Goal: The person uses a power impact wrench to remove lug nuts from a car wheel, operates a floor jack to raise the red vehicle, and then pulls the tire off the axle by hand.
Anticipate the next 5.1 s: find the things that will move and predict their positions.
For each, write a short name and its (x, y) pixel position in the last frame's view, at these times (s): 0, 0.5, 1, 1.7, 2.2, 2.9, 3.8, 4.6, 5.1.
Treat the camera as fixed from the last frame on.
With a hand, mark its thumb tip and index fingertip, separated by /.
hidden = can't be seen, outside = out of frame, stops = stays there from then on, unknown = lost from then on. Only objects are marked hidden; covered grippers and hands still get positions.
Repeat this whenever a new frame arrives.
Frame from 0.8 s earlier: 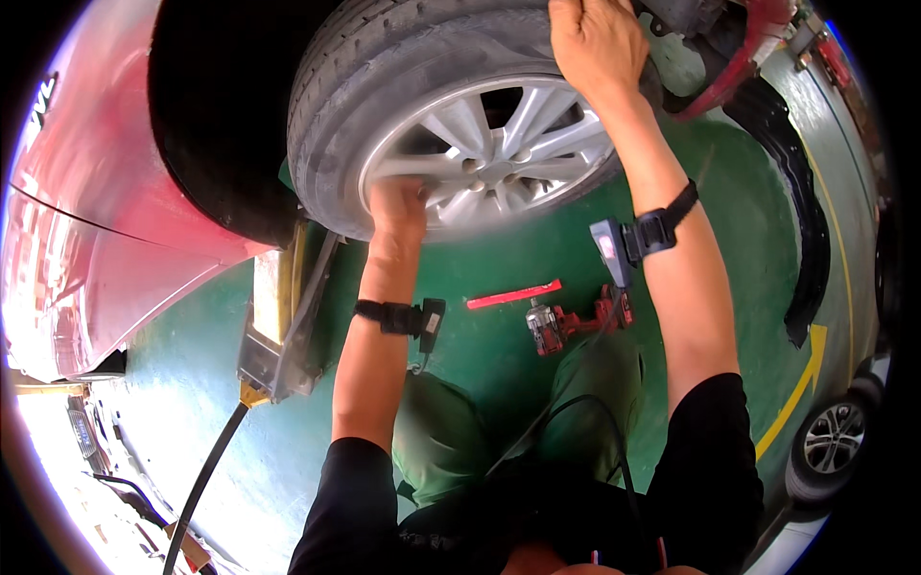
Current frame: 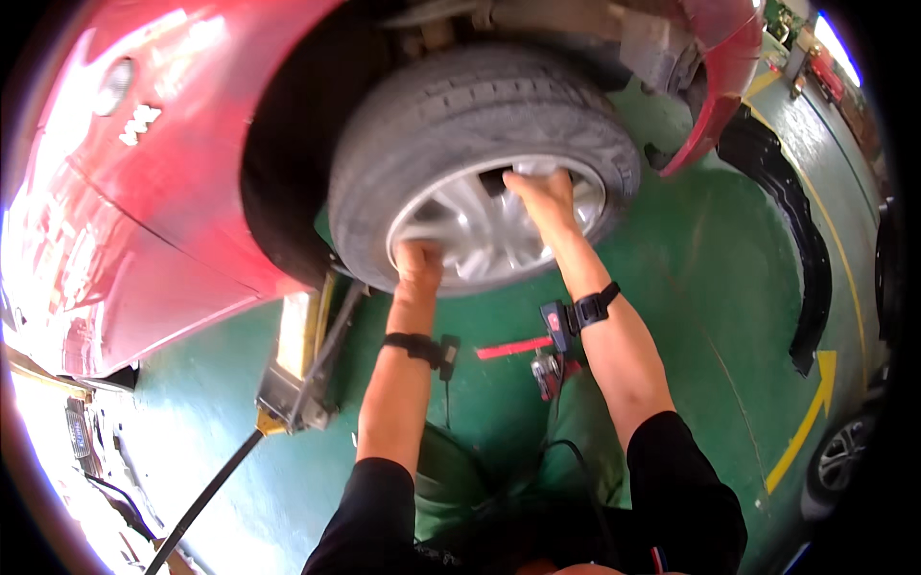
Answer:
car wheel with grey tire and silver alloy rim: (484, 180) (481, 176) (483, 193) (483, 199) (491, 193) (486, 196) (489, 197) (477, 206) (484, 204)
left hand: (430, 245)/(423, 216) (368, 262)/(377, 271) (313, 258)/(327, 250) (307, 217)/(309, 206) (308, 193)/(313, 186) (303, 191)/(316, 182) (312, 181)/(320, 177) (322, 213)/(323, 215) (321, 262)/(320, 262)
right hand: (508, 181)/(517, 159) (505, 174)/(516, 157) (679, 182)/(673, 171) (648, 148)/(644, 141) (652, 153)/(644, 148) (648, 131)/(639, 122) (649, 132)/(643, 123) (497, 180)/(506, 171) (476, 212)/(488, 192)

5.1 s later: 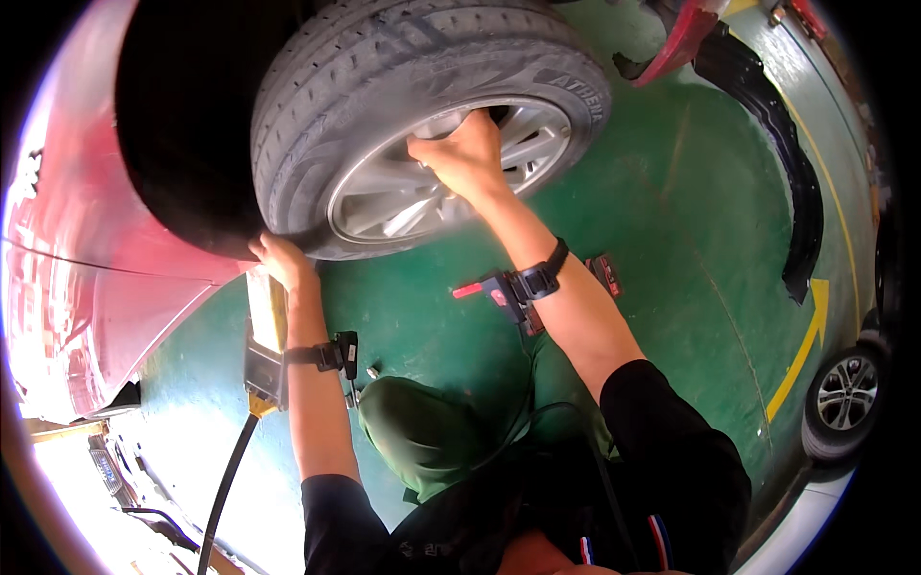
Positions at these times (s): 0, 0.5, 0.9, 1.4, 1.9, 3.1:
car wheel with grey tire and silver alloy rim: (429, 132) (510, 175) (600, 187) (656, 195) (743, 277) (755, 394)
left hand: (263, 232)/(265, 230) (287, 225)/(286, 220) (470, 267)/(424, 223) (695, 311)/(742, 267) (769, 304)/(808, 253) (623, 200)/(618, 167)
right hand: (418, 143)/(430, 118) (504, 192)/(515, 163) (631, 208)/(642, 181) (718, 258)/(717, 246) (703, 352)/(701, 330) (786, 394)/(797, 392)

